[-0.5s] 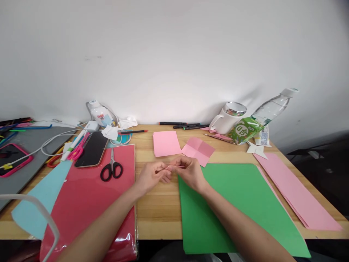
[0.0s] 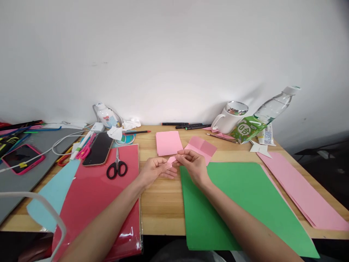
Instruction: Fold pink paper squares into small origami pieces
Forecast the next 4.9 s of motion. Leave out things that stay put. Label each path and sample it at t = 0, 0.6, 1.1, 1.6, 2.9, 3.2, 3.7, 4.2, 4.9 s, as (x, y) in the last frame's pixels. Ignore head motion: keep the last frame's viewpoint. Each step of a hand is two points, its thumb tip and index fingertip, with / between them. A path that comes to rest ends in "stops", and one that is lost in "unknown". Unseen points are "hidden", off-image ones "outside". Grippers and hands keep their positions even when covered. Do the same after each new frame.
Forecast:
folded pink origami piece: (171, 161) (167, 155) (171, 156) (166, 153) stops
folded pink origami piece: (222, 135) (222, 135) (219, 133) (182, 155) (169, 155) (170, 156) (170, 155) (172, 155) (178, 159)
left hand: (175, 165)/(175, 166) (170, 160)/(172, 160) (169, 161)/(172, 155) (166, 160)/(166, 152) (165, 159)/(166, 157) (167, 159)/(167, 158) (171, 161)/(169, 163) (171, 162)/(170, 165) (167, 157)/(164, 161)
right hand: (176, 155)/(178, 154) (237, 135)/(233, 132) (228, 133)/(224, 131) (190, 148)/(191, 153) (167, 159)/(177, 147) (168, 159)/(173, 150) (168, 160)/(173, 156) (167, 161)/(174, 160) (173, 159)/(176, 157)

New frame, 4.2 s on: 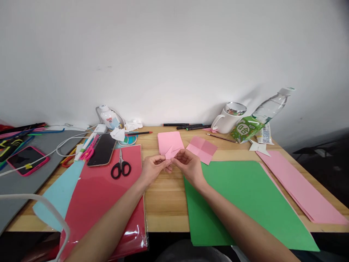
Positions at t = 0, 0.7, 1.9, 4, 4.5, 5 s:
folded pink origami piece: (168, 153) (167, 152) (163, 154) hidden (214, 137) (214, 137)
folded pink origami piece: (175, 154) (181, 157) (219, 133) hidden (220, 133) (220, 133)
creased pink paper square: (202, 149) (202, 149) (202, 149) (188, 130) (180, 142) (175, 144)
left hand: (174, 161)/(173, 163) (170, 156)/(167, 160) (164, 154)/(166, 152) (180, 159)/(192, 145) (174, 160)/(175, 146) (177, 156)/(172, 157)
right hand: (171, 159)/(177, 158) (176, 157)/(179, 155) (226, 128)/(227, 131) (223, 135)/(207, 135) (184, 144)/(180, 143) (183, 147)/(187, 140)

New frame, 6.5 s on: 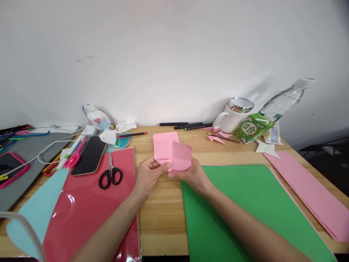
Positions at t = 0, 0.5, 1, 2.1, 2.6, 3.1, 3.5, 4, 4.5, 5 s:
creased pink paper square: (173, 155) (173, 156) (171, 158) (169, 157) (169, 157) (168, 158) (169, 158) (168, 159) (167, 158) (159, 152)
left hand: (172, 165)/(170, 156) (173, 165)/(170, 156) (173, 164)/(169, 157) (170, 163)/(166, 157) (170, 163)/(166, 156) (171, 165)/(165, 159) (172, 165)/(167, 159) (172, 166)/(167, 160) (171, 165)/(166, 158) (162, 159)/(156, 152)
right hand: (168, 176)/(169, 158) (167, 176)/(170, 162) (167, 176)/(169, 162) (167, 178)/(169, 167) (167, 177)/(170, 172) (167, 176)/(171, 173) (168, 175)/(170, 169) (169, 174)/(172, 171) (170, 171)/(172, 166) (172, 176)/(172, 155)

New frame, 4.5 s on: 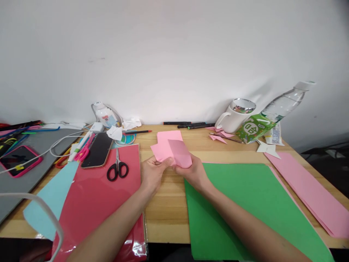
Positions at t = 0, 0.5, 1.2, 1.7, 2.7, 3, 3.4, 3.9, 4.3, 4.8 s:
creased pink paper square: (171, 153) (164, 147) (177, 154) (175, 155) (178, 155) (179, 154) (180, 151) (169, 150) (167, 150) (166, 148)
left hand: (175, 159)/(170, 153) (167, 153)/(161, 147) (178, 161)/(174, 156) (176, 160)/(172, 155) (173, 165)/(169, 152) (167, 157)/(160, 147) (179, 161)/(176, 163) (168, 153)/(165, 156) (166, 154)/(164, 155) (166, 152)/(165, 153)
right hand: (173, 166)/(176, 161) (176, 169)/(176, 151) (175, 169)/(175, 161) (175, 166)/(174, 157) (179, 168)/(177, 157) (180, 167)/(180, 154) (176, 166)/(177, 157) (176, 165)/(184, 154) (182, 153)/(182, 156) (181, 158)/(174, 158)

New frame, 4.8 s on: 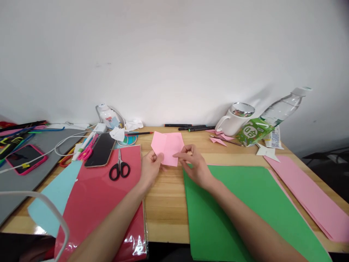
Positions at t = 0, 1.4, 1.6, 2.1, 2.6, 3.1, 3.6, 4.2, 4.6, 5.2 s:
folded pink origami piece: (218, 141) (218, 141) (218, 141) (218, 141) (218, 141) (218, 141) (220, 136) (211, 153) (188, 197) hidden
folded pink origami piece: (225, 137) (225, 137) (225, 137) (225, 137) (225, 137) (224, 136) (224, 135) (206, 154) (185, 188) (205, 190)
creased pink paper square: (167, 149) (178, 153) (180, 152) (181, 153) (178, 152) (175, 153) (171, 156) stops
brown pencil: (227, 141) (227, 141) (227, 141) (227, 141) (227, 141) hidden hidden (214, 146) (226, 157) (226, 157)
left hand: (167, 153)/(166, 154) (178, 161)/(176, 157) (179, 160)/(177, 158) (178, 160)/(176, 157) (175, 158)/(174, 157) (171, 156)/(170, 157) (162, 155)/(162, 147) (192, 171)/(211, 165) (175, 169)/(176, 166) (183, 177)/(182, 168)
right hand: (181, 159)/(174, 159) (178, 160)/(184, 143) (177, 160)/(190, 140) (175, 162)/(185, 145) (177, 162)/(183, 147) (210, 139)/(208, 136) (224, 139)/(221, 137) (201, 157)/(199, 156) (188, 187)/(183, 174) (194, 178)/(198, 168)

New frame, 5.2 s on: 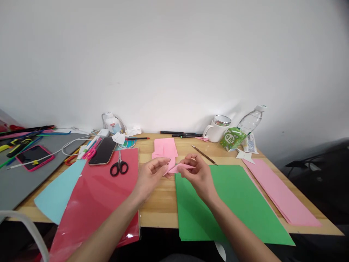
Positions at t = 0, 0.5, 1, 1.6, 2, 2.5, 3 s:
folded pink origami piece: (170, 169) (180, 163) (179, 161) (178, 163) (179, 162) (179, 161) (181, 160)
left hand: (171, 166)/(171, 161) (175, 165)/(173, 160) (178, 167)/(176, 166) (179, 172)/(172, 168) (179, 170)/(173, 160) (180, 167)/(172, 162) (184, 171)/(178, 169)
right hand: (178, 167)/(183, 161) (180, 167)/(181, 160) (180, 165)/(181, 167) (181, 168)/(178, 168) (181, 166)/(179, 164) (182, 166)/(184, 165) (184, 163)/(184, 164)

